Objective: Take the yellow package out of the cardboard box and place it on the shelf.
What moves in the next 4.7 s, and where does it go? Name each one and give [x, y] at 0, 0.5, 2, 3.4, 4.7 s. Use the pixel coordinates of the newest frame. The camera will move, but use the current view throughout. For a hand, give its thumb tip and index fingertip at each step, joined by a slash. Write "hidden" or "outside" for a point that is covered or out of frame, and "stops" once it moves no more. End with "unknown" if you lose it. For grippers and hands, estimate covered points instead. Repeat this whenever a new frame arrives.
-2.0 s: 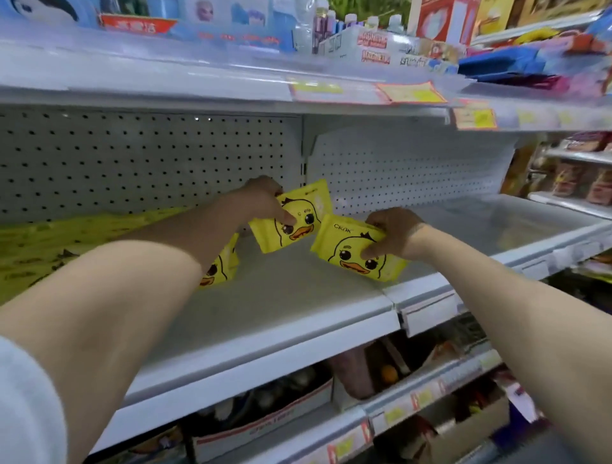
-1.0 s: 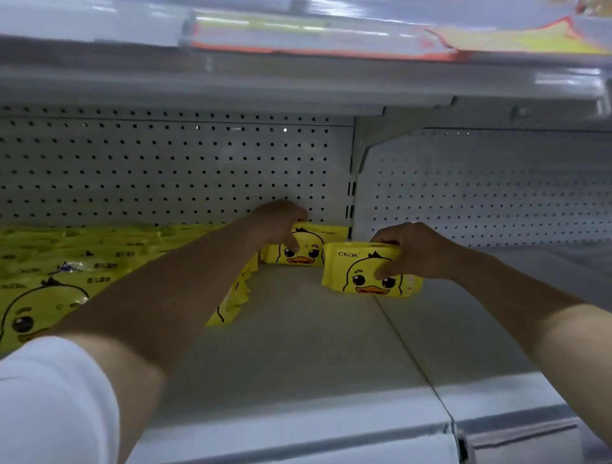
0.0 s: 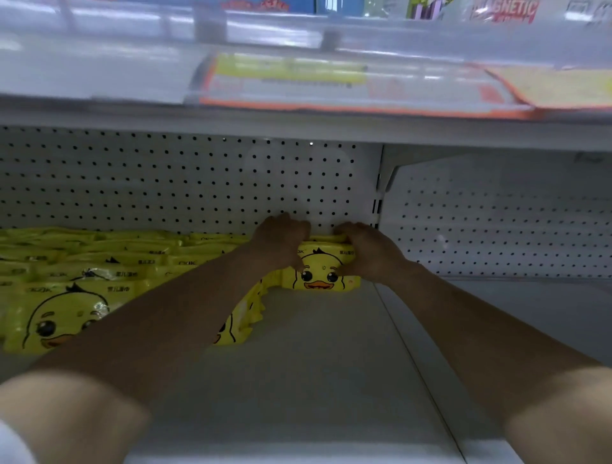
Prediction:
left hand: [305, 273]/[304, 238] [306, 266]/[303, 222] unknown
right hand: [335, 275]/[336, 231] [341, 273]/[349, 231] unknown

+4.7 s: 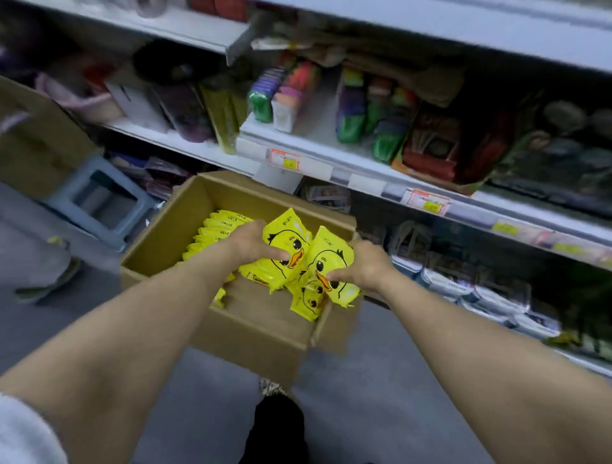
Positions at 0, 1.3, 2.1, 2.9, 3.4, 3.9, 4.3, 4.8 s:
yellow duck wipes pack: [285, 244] outside outside outside hidden hidden hidden hidden
yellow duck wipes pack: [331, 266] outside outside outside outside outside outside outside
left hand: [294, 260]/[275, 239] outside outside outside outside outside outside outside

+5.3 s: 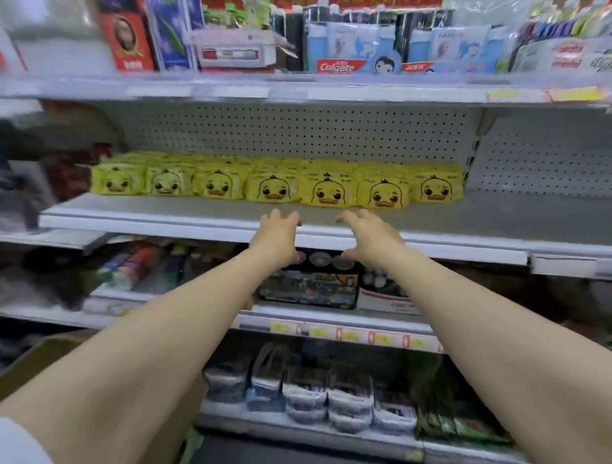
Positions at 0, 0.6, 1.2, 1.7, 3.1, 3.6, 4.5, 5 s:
yellow duck wipes pack: hidden hidden [7, 455] [7, 455] [27, 440] [45, 407] [159, 349] [319, 265]
yellow duck wipes pack: hidden [106, 422] [106, 422] [106, 422] [100, 420] [106, 386] [245, 344] [407, 273]
left hand: [297, 254]/[298, 222] [78, 323]/[70, 285] outside/[6, 344] [5, 428]/[22, 412] [36, 424]/[33, 424] [41, 400]/[58, 385] [169, 337]/[166, 343] [314, 282]/[322, 265]
right hand: [342, 254]/[339, 216] [141, 307]/[128, 268] [44, 355]/[53, 328] [78, 403]/[95, 381] [111, 413]/[114, 391] [93, 398]/[113, 362] [245, 357]/[258, 357] [408, 283]/[416, 278]

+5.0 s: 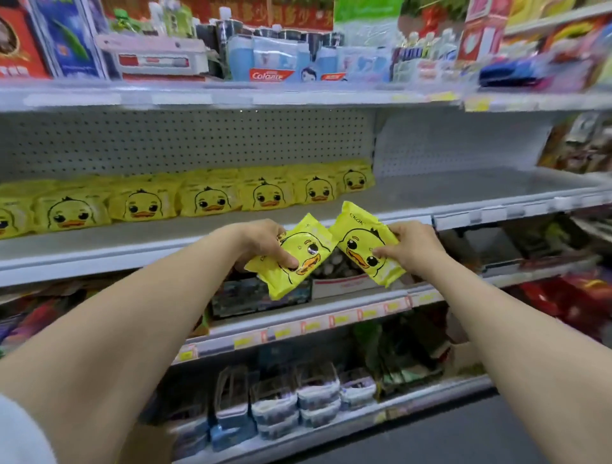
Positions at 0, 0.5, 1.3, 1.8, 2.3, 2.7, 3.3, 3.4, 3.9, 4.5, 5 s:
yellow duck wipes pack: [295, 255] [349, 201] [368, 191] [357, 186] [355, 178] hidden hidden hidden hidden hidden hidden
yellow duck wipes pack: [368, 244] [407, 180] [416, 166] [413, 175] [382, 184] [364, 183] stops
left hand: [295, 271]/[294, 257] [353, 203]/[340, 185] [367, 196]/[362, 176] [355, 190]/[350, 168] [362, 160]/[357, 163] [353, 178]/[351, 171] [353, 175]/[350, 175] [352, 174]/[349, 175] [347, 167]/[345, 168] [350, 173]/[350, 171] [347, 171]/[345, 173]
right hand: [372, 251]/[376, 246] [413, 183]/[417, 182] [420, 166]/[419, 165] [416, 175]/[415, 172] [386, 185]/[382, 179] [372, 178]/[374, 166] [371, 176]/[371, 173] [370, 175]/[371, 173] [368, 168]/[366, 167] [364, 172]/[366, 169] [367, 168]/[367, 171]

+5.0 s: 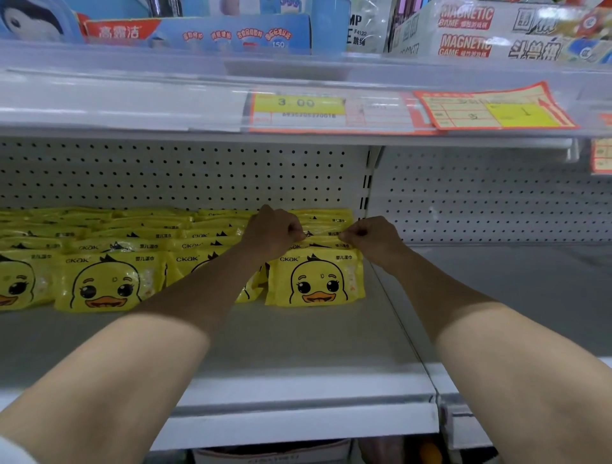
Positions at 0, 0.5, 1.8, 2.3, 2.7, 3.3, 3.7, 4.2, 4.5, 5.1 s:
left hand: [303, 234]/[300, 236] [293, 226]/[292, 213] outside unknown
right hand: [339, 234]/[343, 237] [324, 224]/[327, 202] outside unknown

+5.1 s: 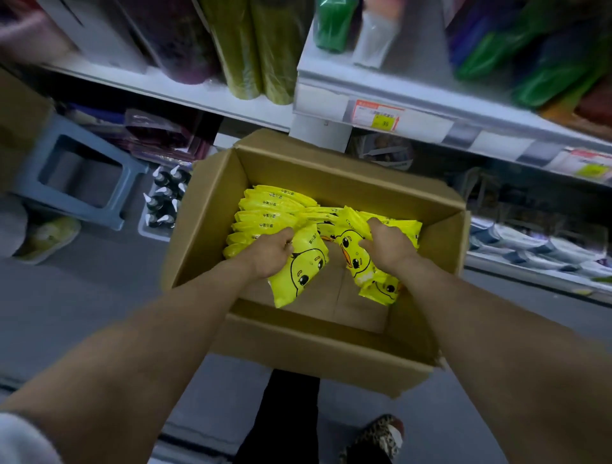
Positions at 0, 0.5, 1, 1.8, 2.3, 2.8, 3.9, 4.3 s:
yellow duck wipes pack: [299, 265] [495, 334] outside hidden hidden hidden outside outside
yellow duck wipes pack: [356, 249] [547, 289] outside hidden hidden hidden outside outside
left hand: [290, 244]/[288, 246] [528, 364]/[470, 295] outside unknown
right hand: [362, 240]/[372, 231] [602, 314]/[584, 281] outside unknown

